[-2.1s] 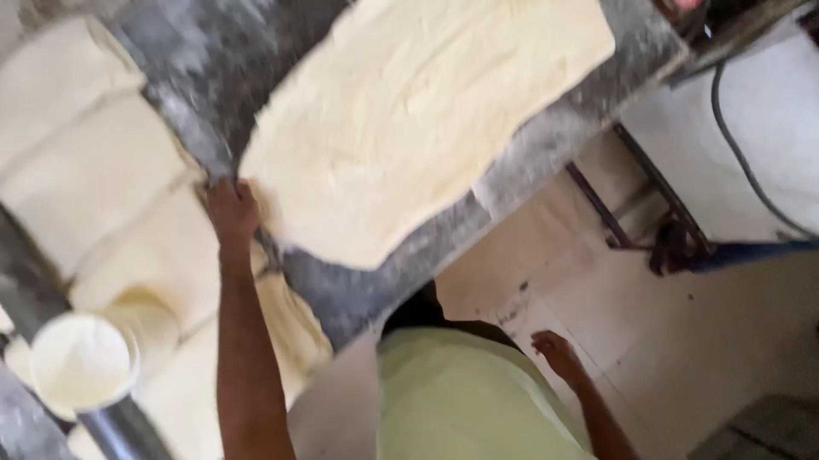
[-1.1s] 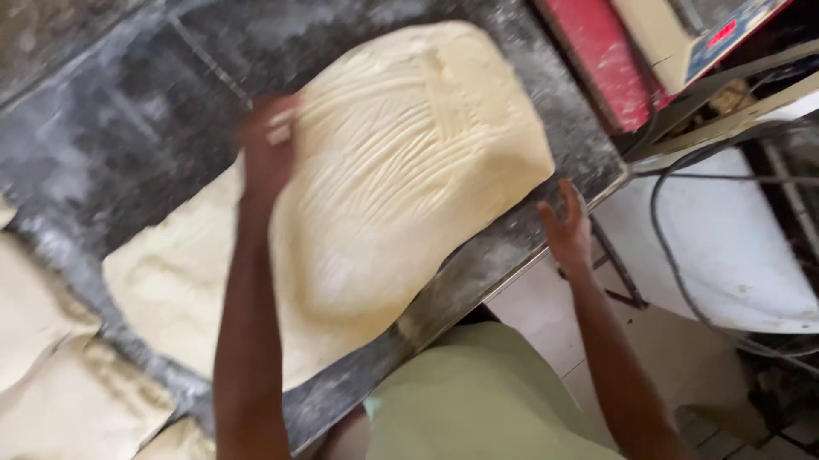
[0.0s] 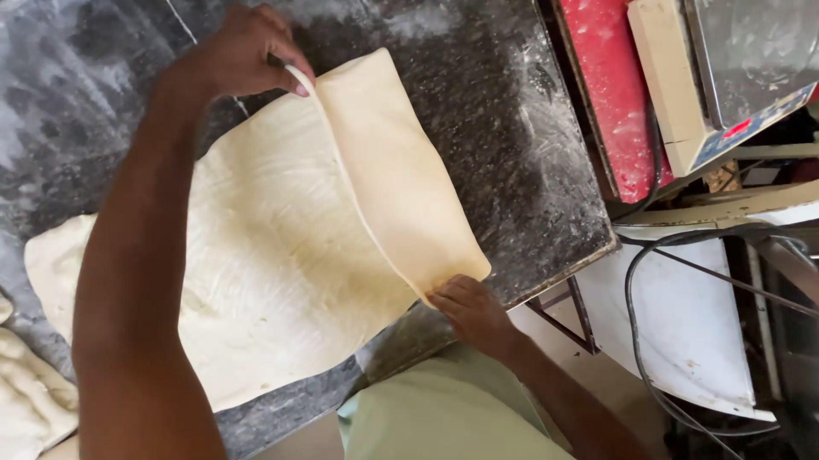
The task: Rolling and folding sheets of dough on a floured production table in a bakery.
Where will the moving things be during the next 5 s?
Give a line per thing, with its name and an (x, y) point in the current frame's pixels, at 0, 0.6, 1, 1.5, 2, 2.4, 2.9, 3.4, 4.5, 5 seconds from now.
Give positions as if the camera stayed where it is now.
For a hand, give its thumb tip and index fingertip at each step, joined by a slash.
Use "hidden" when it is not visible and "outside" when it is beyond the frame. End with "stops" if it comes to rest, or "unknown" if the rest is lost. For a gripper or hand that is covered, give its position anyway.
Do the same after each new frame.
buttered dough sheet: (282, 243) (273, 240) (271, 256) (213, 272) (219, 280) (209, 276) (220, 287) (227, 291) (225, 281) (217, 283)
left hand: (301, 98)/(307, 77) (419, 121)/(423, 80) (366, 132)/(387, 110) (191, 208)/(212, 195) (260, 183)/(227, 146) (291, 274)/(254, 267) (300, 300)/(268, 284) (350, 334)/(312, 299) (236, 373)/(218, 367) (222, 382)/(237, 358)
right hand: (444, 311)/(429, 295) (432, 251)/(460, 214) (431, 265)/(452, 233) (302, 362)/(289, 329) (379, 334)/(379, 322) (386, 330)/(372, 305) (383, 387)/(351, 338) (332, 296)/(322, 262) (151, 175)/(127, 175) (61, 252)/(77, 235)

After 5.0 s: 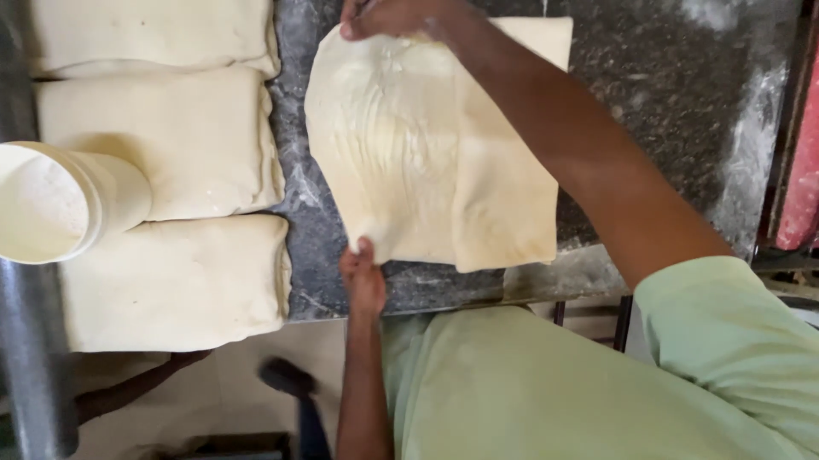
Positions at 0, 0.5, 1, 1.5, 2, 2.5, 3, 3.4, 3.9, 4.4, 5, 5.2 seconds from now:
buttered dough sheet: (435, 147) (504, 142) (491, 153) (484, 153) (498, 143) (495, 132) (539, 118) stops
white plastic flour cup: (58, 201) (58, 201) (58, 201) (58, 201) (58, 201) (58, 201) (58, 201) (58, 201) (151, 132) (419, 6) (459, 29) (459, 29)
long metal rolling pin: (23, 268) (23, 268) (23, 268) (23, 268) (23, 268) (23, 268) (23, 268) (23, 268) (23, 268) (38, 159) (210, 190) (304, 201)
left hand: (364, 241)/(373, 229) (556, 269)/(557, 244) (513, 182)/(509, 157) (501, 60)/(478, 13) (507, 218)/(492, 172) (523, 273)/(543, 237) (431, 305)/(428, 289) (290, 359)/(284, 347) (138, 395)/(128, 385) (153, 365)/(98, 362) (287, 391)/(268, 389) (322, 404)/(298, 390)
right hand: (342, 43)/(347, 39) outside (508, 66)/(517, 34) (508, 19)/(523, 7) (537, 236)/(558, 206) (541, 244)/(548, 234) (482, 175)/(496, 125) (447, 118)/(461, 69) (205, 107)/(198, 67) outside (224, 176)/(177, 184) (309, 194)/(277, 200)

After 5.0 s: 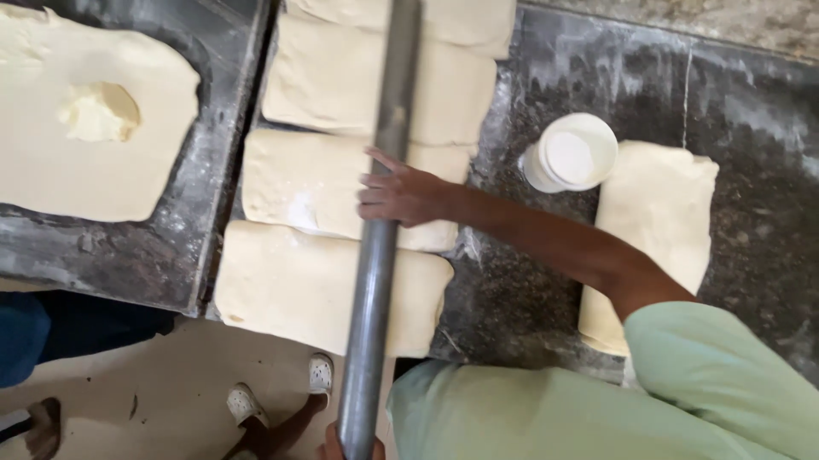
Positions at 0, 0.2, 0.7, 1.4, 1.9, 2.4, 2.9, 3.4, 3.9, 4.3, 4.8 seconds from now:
folded dough slab: (435, 20) (435, 20) (435, 20) outside (396, 38) (377, 22) (551, 40) (774, 138) stops
long metal rolling pin: (381, 224) (443, 249) (468, 261) (492, 244) stops
left hand: (362, 428)/(345, 420) (394, 450)/(378, 426) (420, 431)/(389, 404) outside/(277, 0) outside/(309, 9) outside outside (479, 108)/(482, 100) (307, 347)/(309, 335) (249, 299)/(248, 290) (361, 262)/(363, 253)
right hand: (390, 217)/(363, 213) (445, 246)/(424, 243) (491, 261)/(458, 245) (514, 21)/(541, 29) (475, 12)/(475, 30) (475, 12)/outside (725, 72)/(734, 33) outside (638, 231)/(638, 214) (477, 239)/(475, 216) (620, 160)/(623, 145)

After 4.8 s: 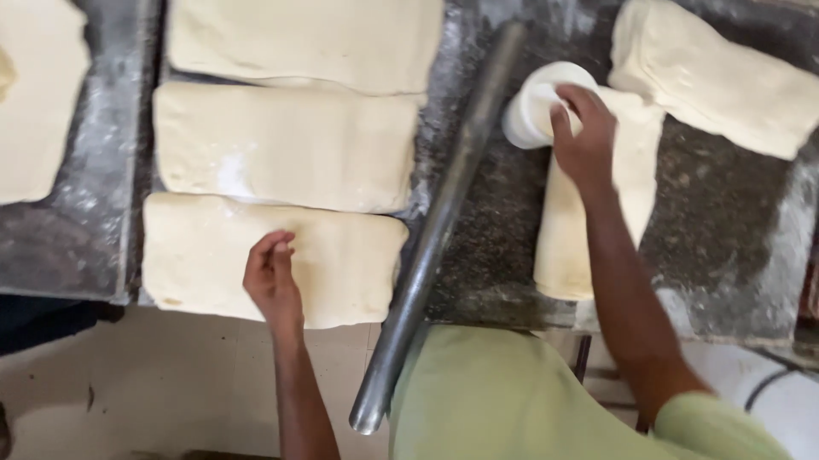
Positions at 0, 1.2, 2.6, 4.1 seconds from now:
buttered dough sheet: (595, 198) (595, 198) (588, 184) outside
left hand: (280, 243)/(283, 233) (452, 289)/(452, 279) (526, 286)/(489, 255) outside
right hand: (557, 106)/(560, 87) (571, 134)/(578, 119) (625, 104)/(596, 103) outside

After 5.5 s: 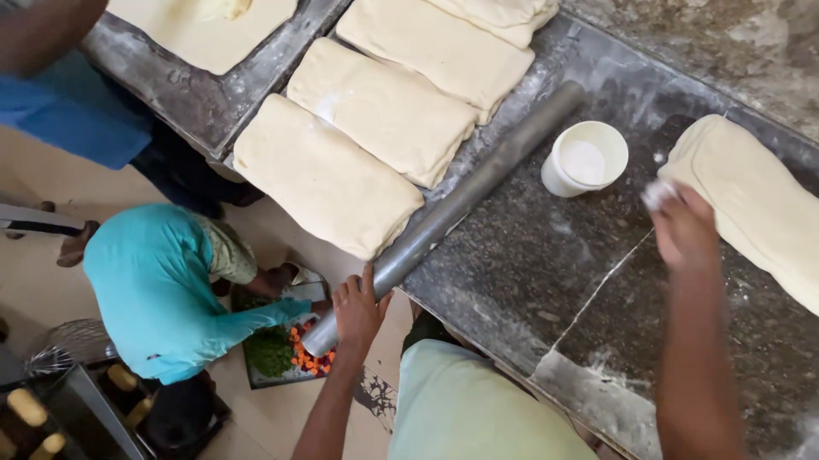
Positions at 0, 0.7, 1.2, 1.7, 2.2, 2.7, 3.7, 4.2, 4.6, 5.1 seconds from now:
folded dough slab: (758, 202) (758, 202) (758, 202) (758, 202) (758, 202) (717, 235) (644, 320) stops
white plastic flour cup: (586, 158) (586, 158) (550, 144) (368, 85) (386, 101) stops
long metal rolling pin: (445, 217) (431, 210) (456, 180) stops
left hand: (391, 295)/(367, 265) (442, 271)/(427, 240) (530, 150)/(525, 161) (339, 102)/(336, 100) (430, 164)/(431, 165) (633, 175)/(619, 176) (488, 207)/(484, 193) (411, 287)/(417, 247) (292, 317)/(294, 294) (385, 284)/(387, 262)
right hand: (666, 197)/(663, 179) (794, 455)/(789, 453) (570, 362)/(550, 351) outside (684, 365)/(708, 363) (794, 316)/(779, 318) outside/(799, 459) (482, 147)/(477, 131) (390, 90)/(382, 86) (607, 196)/(612, 185)

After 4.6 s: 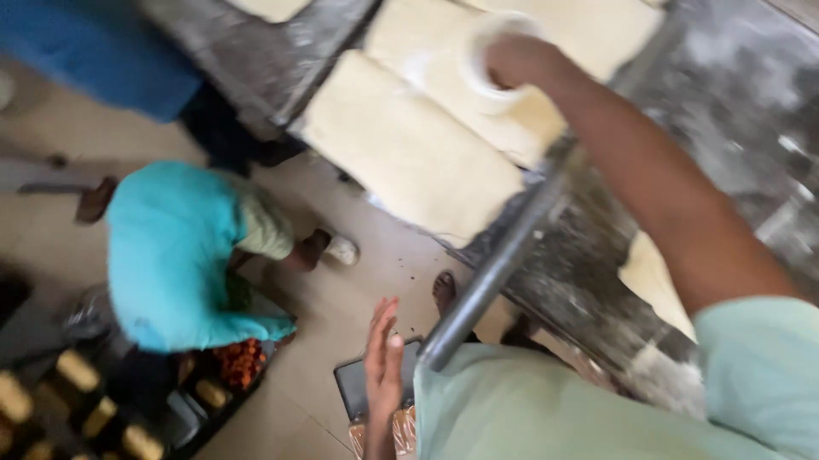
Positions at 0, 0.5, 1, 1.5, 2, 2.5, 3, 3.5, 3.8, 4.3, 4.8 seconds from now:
folded dough slab: (653, 281) (653, 281) (653, 281) (762, 352) (721, 325) (728, 321) (728, 333) (692, 333) (699, 331) (758, 325) (770, 266)
left hand: (397, 337)/(395, 309) (506, 314)/(508, 290) (625, 326)/(633, 310) (662, 211)/(657, 192) (651, 197)/(649, 176) (640, 183)/(652, 175) (729, 247)/(734, 225) (605, 273)/(592, 252) (592, 276)/(579, 273) (643, 249)/(643, 236) (660, 216)/(659, 200)
right hand: (495, 68)/(485, 62) (750, 224)/(757, 210) outside outside (733, 236)/(752, 228) (648, 209)/(656, 202) (721, 321)/(742, 307) (774, 431)/(810, 424) (781, 414)/(783, 423) outside outside

